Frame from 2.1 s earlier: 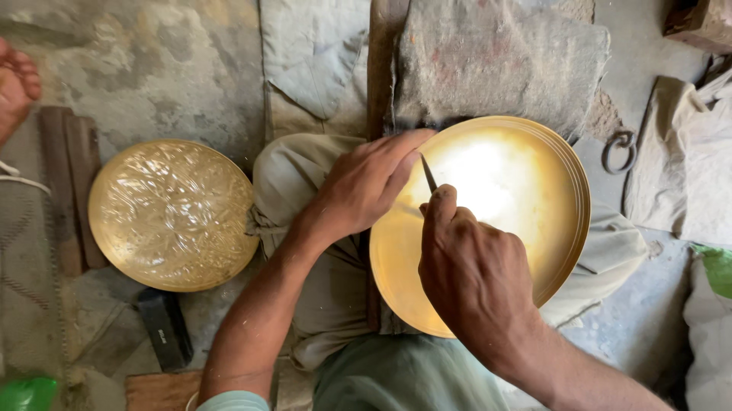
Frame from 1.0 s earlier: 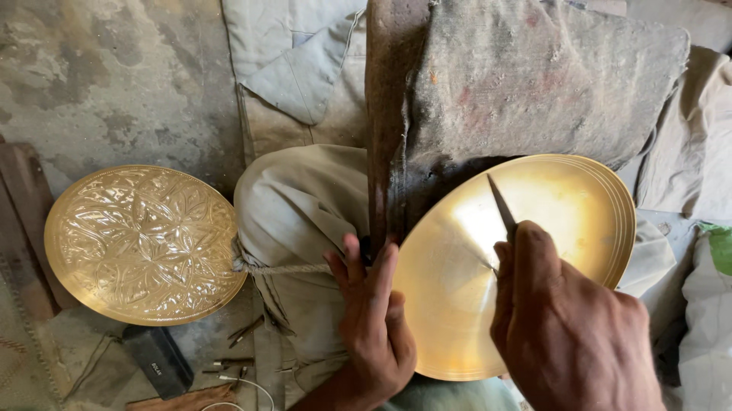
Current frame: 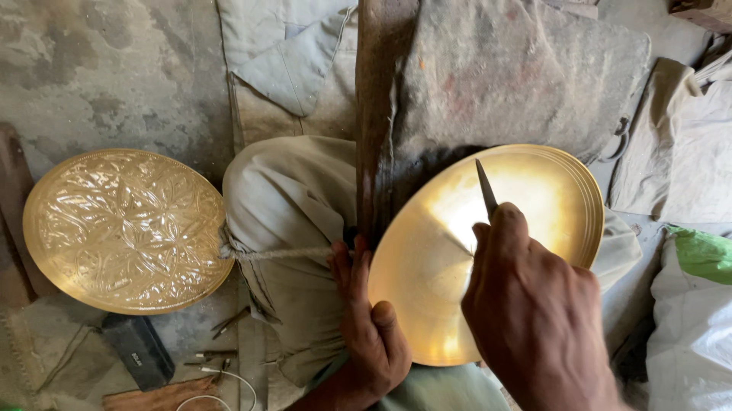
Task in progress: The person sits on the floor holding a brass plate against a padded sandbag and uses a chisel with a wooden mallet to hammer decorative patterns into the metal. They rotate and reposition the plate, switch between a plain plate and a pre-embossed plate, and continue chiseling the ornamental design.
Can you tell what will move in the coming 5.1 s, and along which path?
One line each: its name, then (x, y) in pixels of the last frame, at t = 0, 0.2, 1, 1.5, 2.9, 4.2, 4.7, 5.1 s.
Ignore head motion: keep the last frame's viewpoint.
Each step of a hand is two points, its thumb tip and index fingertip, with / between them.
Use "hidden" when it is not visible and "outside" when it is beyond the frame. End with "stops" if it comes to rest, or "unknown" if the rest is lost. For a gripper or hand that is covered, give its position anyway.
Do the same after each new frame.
dark metal divider compass: (492, 208) (483, 214) (504, 198) (474, 212) (448, 210) (432, 220) (454, 203) (425, 218)
left hand: (382, 306)/(363, 251) (382, 270)/(377, 222) (395, 318)/(362, 260) (381, 265)/(378, 223) (405, 198)/(426, 154) (398, 204)/(396, 144) (397, 315)/(363, 252) (390, 234)/(389, 186)
right hand: (479, 233)/(503, 243) (476, 242)/(500, 239) (503, 208)/(512, 234) (465, 241)/(485, 239) (455, 275)/(465, 207) (440, 267)/(444, 208) (453, 239)/(471, 204) (441, 280)/(436, 207)

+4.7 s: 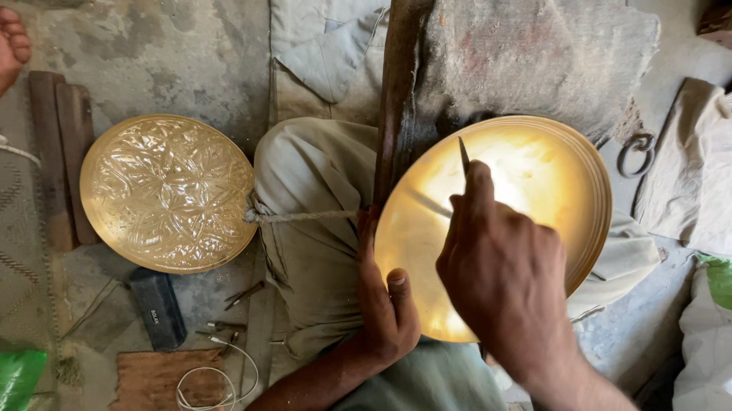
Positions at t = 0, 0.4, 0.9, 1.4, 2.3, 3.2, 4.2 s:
engraved brass plate: (169, 193) (169, 193) (169, 193) (169, 193) (174, 194) (11, 200) (454, 192)
dark metal divider compass: (468, 174) (439, 187) (457, 175) (483, 262) (583, 256) (613, 309) (646, 289)
left hand: (405, 275)/(378, 219) (405, 196)/(408, 153) (360, 257)/(356, 211) (378, 193)/(388, 160) (181, 244)/(153, 232) outside (376, 216)/(365, 201)
right hand: (465, 206)/(484, 176) (450, 247)/(450, 177) (458, 210)/(469, 186) (437, 298)/(398, 245) (589, 247)/(594, 225) (613, 306)/(624, 296) outside/(721, 303)

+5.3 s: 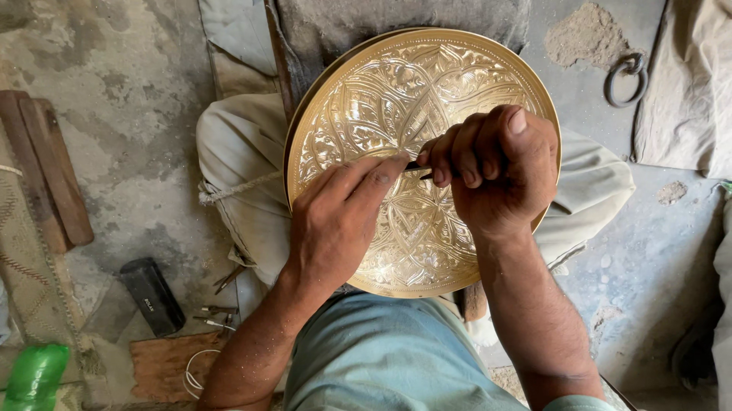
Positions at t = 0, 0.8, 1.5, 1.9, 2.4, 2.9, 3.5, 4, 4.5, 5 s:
engraved brass plate: (424, 163) (423, 162) (425, 159) (423, 158) (425, 159) (425, 159) (428, 163) (316, 111) (192, 146) (135, 163)
dark metal divider compass: (440, 168) (429, 169) (424, 163) (423, 164) (424, 164) (433, 163) (622, 273) (672, 307) (549, 228) (450, 197)
left hand: (378, 183)/(400, 154) (329, 174)/(324, 144) (324, 170)/(321, 141) (327, 170)/(322, 143) (327, 170)/(322, 144) (325, 171)/(322, 148) (325, 115)/(303, 118) (93, 156)/(109, 147) unknown
right hand: (525, 118)/(494, 178) (456, 151)/(454, 192) (447, 140)/(443, 146) (444, 142)/(444, 143) (442, 142)/(447, 132) (472, 119)/(467, 175) (705, 277)/(646, 278) (725, 323)/(713, 302) (547, 241)/(568, 207) (448, 224)/(451, 172)

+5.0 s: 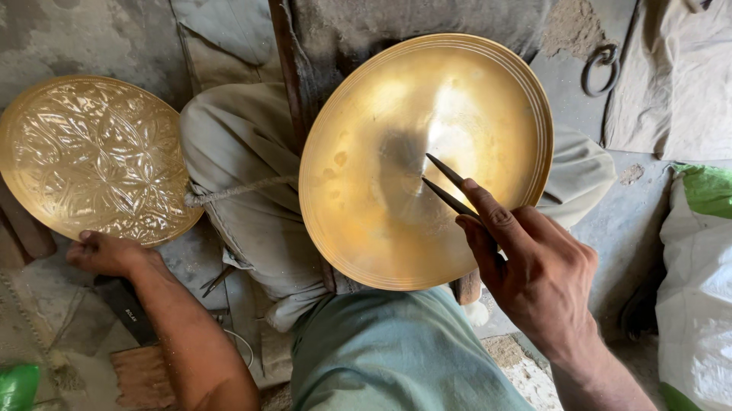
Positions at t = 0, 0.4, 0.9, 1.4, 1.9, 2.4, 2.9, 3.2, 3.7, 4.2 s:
dark metal divider compass: (467, 200) (466, 198) (466, 199) (454, 195) (410, 189) (471, 194) (435, 187) (462, 162) (478, 212) (438, 168)
left hand: (47, 216)/(50, 221) (52, 207)/(7, 217) (66, 208)/(12, 203) (91, 191)/(58, 185) (311, 191)/(298, 155) (383, 74)/(360, 51) (387, 73)/(367, 51) (371, 77)/(360, 56) (330, 124)/(322, 105) (330, 120)/(321, 97)
right hand: (462, 225)/(470, 177) (463, 226)/(470, 180) (465, 225)/(473, 183) (454, 224)/(462, 189) (426, 220)/(431, 209) (500, 211)/(461, 193) (453, 197)/(423, 177) (480, 176)/(447, 141) (453, 175)/(462, 227) (444, 179)/(484, 165)

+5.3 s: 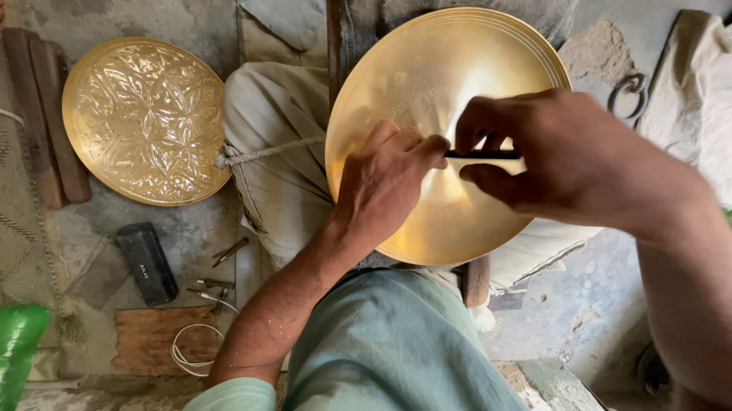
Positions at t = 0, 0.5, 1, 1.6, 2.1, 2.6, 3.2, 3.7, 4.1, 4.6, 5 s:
dark metal divider compass: (486, 154) (488, 173) (458, 206) (513, 170) (572, 264) hidden hidden hidden hidden hidden hidden
long dark metal divider compass: hidden hidden hidden hidden hidden hidden (512, 297) (602, 281) (517, 349) (430, 324) (423, 303)
left hand: (430, 156)/(442, 151) (419, 170)/(434, 154) (341, 152)/(325, 124) (280, 82)/(273, 61) (242, 224)/(224, 205) (240, 241)/(225, 232) (262, 219)/(227, 211) (255, 202)/(232, 181) (490, 346)/(479, 299) (404, 344)/(380, 347) (382, 318)/(363, 297)
right hand: (476, 169)/(467, 145) (482, 155)/(474, 166) (443, 190)/(453, 203) (499, 184)/(504, 186) (579, 239)/(570, 253) (492, 243)/(509, 225) (503, 274)/(527, 262) (614, 255)/(587, 268) (527, 358)/(511, 339) (464, 343)/(443, 314) (441, 318)/(413, 298)

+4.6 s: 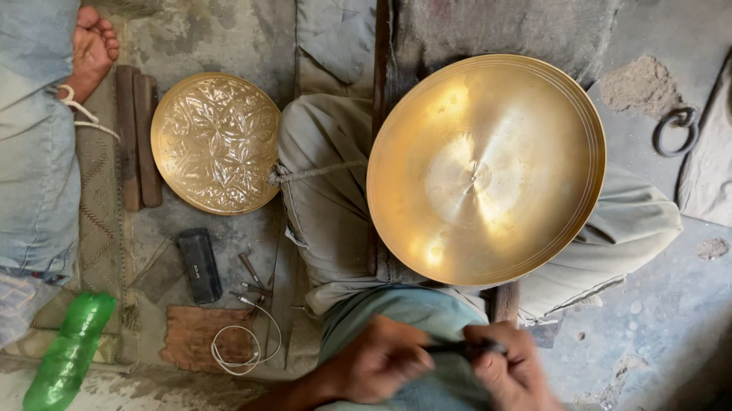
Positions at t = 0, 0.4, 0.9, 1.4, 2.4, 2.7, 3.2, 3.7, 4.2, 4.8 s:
engraved brass plate: (217, 144) (217, 144) (219, 144) (130, 132) (484, 175) (487, 173) (489, 170) (495, 162) stops
long dark metal divider compass: (457, 348) (451, 326) (636, 310) (693, 322) (553, 197) (530, 182) (523, 180) (497, 189) (468, 174) (458, 176)
left hand: (431, 364)/(408, 366) (411, 336)/(394, 315) (207, 179)/(207, 190) (52, 217)/(62, 203) (372, 165)/(364, 158) (369, 169)/(362, 162) (370, 170)/(363, 163) (376, 168)/(359, 143) (414, 156)/(427, 148) (398, 161)/(416, 148)
right hand: (491, 372)/(472, 341) (468, 341)/(442, 321) outside/(653, 311) outside/(724, 354) (664, 216)/(596, 226) (631, 202)/(571, 209) (622, 207)/(565, 211) (562, 207)/(518, 207) (504, 161)/(479, 180) (485, 162)/(465, 179)

